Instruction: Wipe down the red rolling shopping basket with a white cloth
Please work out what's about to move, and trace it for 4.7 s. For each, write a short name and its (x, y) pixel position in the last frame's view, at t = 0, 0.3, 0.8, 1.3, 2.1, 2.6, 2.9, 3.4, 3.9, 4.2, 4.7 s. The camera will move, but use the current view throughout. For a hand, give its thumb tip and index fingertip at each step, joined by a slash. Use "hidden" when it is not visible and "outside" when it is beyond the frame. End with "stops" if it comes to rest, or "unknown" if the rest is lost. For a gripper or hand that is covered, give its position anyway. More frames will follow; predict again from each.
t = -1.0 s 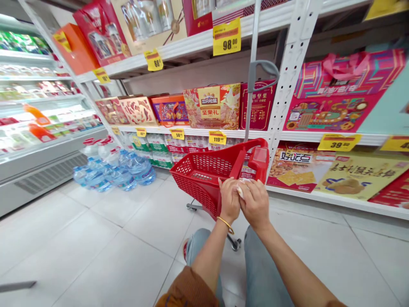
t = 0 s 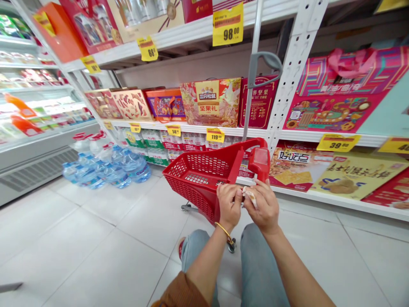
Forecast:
red rolling shopping basket: (213, 174) (213, 175) (215, 176) (217, 175) (215, 178) (214, 174) (214, 175) (218, 176) (226, 173) (232, 171) (235, 172)
white cloth: (249, 195) (257, 193) (266, 189) (258, 191) (235, 197) (239, 188) (238, 188) (229, 196) (218, 191) (225, 191) (236, 190)
left hand: (240, 190)/(246, 193) (240, 192)/(245, 195) (239, 191)/(244, 194) (229, 194)/(235, 198) (229, 204)/(237, 203) (233, 202)/(238, 200) (230, 202)/(236, 200) (213, 205)/(221, 206) (213, 205)/(219, 198) (217, 203)/(223, 202) (219, 199)/(224, 200)
right hand: (247, 195)/(246, 190) (254, 193)/(251, 190) (260, 186)/(255, 185) (253, 189)/(248, 187) (240, 206)/(234, 196) (244, 190)/(238, 189) (244, 187)/(238, 187) (232, 196)/(228, 195) (220, 203)/(215, 195) (223, 200)/(219, 198) (237, 193)/(232, 190)

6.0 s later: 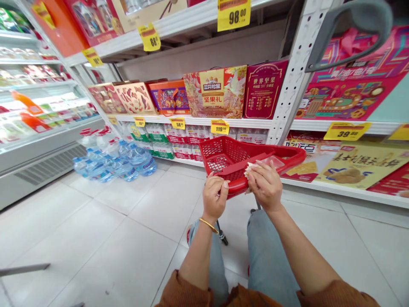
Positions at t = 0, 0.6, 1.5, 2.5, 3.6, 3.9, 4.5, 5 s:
red rolling shopping basket: (242, 159) (242, 164) (237, 162) (238, 158) (236, 165) (235, 165) stops
white cloth: (249, 171) (240, 173) (241, 172) (235, 170) (258, 172) (262, 172) (251, 173) (252, 178)
left hand: (226, 183)/(231, 185) (212, 179)/(216, 182) (232, 183)/(231, 177) (230, 184)/(230, 178) (229, 185)/(230, 178) (225, 185)/(227, 179) (246, 182)/(245, 171) (240, 183)/(240, 174)
right hand: (249, 177)/(246, 173) (235, 181)/(233, 177) (241, 173)/(240, 173) (232, 174)/(231, 171) (259, 170)/(256, 168) (263, 170)/(260, 169) (251, 176)/(249, 172) (255, 177)/(254, 177)

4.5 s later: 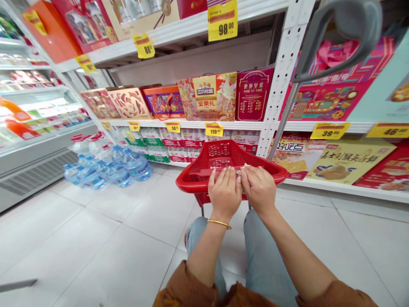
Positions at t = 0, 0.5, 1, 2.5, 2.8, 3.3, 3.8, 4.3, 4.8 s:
red rolling shopping basket: (227, 164) (225, 164) (225, 165) (222, 165) (221, 166) (218, 173) stops
white cloth: (243, 171) (244, 175) (253, 175) (263, 176) (259, 178) (247, 193) (247, 196) (251, 191) (264, 176)
left hand: (238, 179)/(237, 169) (233, 181)/(233, 172) (233, 179)/(233, 171) (222, 178)/(225, 172) (216, 180)/(220, 175) (200, 182)/(205, 180) (243, 198)/(245, 193) (241, 197)/(243, 194) (237, 195)/(240, 195)
right hand: (242, 174)/(241, 170) (246, 175)/(246, 175) (253, 172)/(251, 171) (261, 167)/(260, 174) (258, 170)/(256, 179) (246, 185)/(245, 191) (248, 192)/(246, 197) (254, 183)/(249, 190) (266, 172)/(264, 170)

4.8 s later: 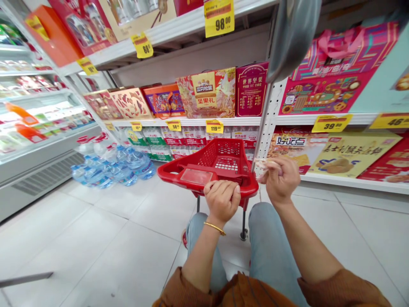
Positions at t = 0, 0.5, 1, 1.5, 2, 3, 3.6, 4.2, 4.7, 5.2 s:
red rolling shopping basket: (217, 168) (217, 165) (218, 165) (221, 163) (226, 161) (229, 161) stops
white cloth: (262, 168) (243, 184) (243, 174) (238, 182) (230, 183) (241, 183) (234, 179) (239, 183) stops
left hand: (237, 187)/(239, 187) (234, 185)/(237, 188) (229, 185)/(233, 188) (219, 185)/(223, 190) (227, 189)/(233, 187) (225, 183)/(230, 187) (226, 182)/(229, 186) (244, 191)/(236, 169) (244, 188)/(234, 173) (243, 187)/(234, 174)
right hand: (264, 164)/(262, 163) (247, 192)/(242, 189) (250, 177)/(241, 181) (243, 187)/(235, 184) (233, 193)/(229, 186) (243, 188)/(241, 181) (237, 191)/(235, 180) (255, 180)/(249, 161) (245, 151)/(248, 155) (243, 154)/(248, 159)

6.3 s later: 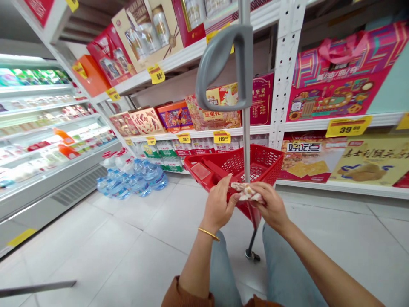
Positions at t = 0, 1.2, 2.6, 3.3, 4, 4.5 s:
red rolling shopping basket: (236, 168) (252, 175) (242, 177) (241, 180) (244, 181) (238, 175)
white cloth: (248, 193) (243, 119) (242, 135) (237, 175) (227, 180) (226, 187)
left hand: (239, 194)/(232, 176) (244, 108)/(248, 113) (242, 120)/(240, 108) (236, 121)/(228, 110) (222, 137)/(215, 125) (222, 189)/(224, 182)
right hand: (252, 196)/(249, 185) (241, 142)/(250, 123) (242, 133)/(233, 129) (233, 177)/(231, 175) (226, 183)/(224, 172) (227, 194)/(222, 185)

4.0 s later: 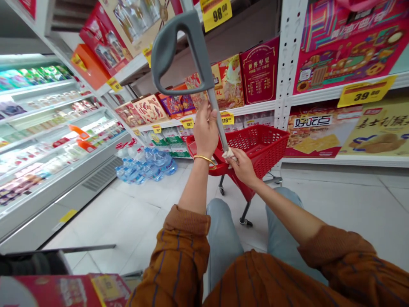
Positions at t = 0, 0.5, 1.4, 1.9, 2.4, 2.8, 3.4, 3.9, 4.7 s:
red rolling shopping basket: (243, 152) (240, 151) (245, 142) stops
white cloth: (229, 155) (229, 163) (230, 155) (230, 155) (237, 164) (234, 164) (237, 174) (233, 166) (241, 174)
left hand: (219, 111)/(213, 100) (225, 164)/(226, 158) (222, 154)/(224, 152) (219, 155)/(223, 150) (219, 156)/(222, 149) (219, 156)/(221, 150) (220, 155)/(220, 150) (220, 158)/(220, 149) (227, 169)/(241, 166)
right hand: (228, 158)/(226, 148) (231, 169)/(225, 161) (232, 164)/(224, 159) (231, 163)/(223, 159) (236, 172)/(228, 167) (235, 171)/(226, 167) (238, 180)/(229, 177) (234, 174)/(226, 171) (242, 183)/(235, 181)

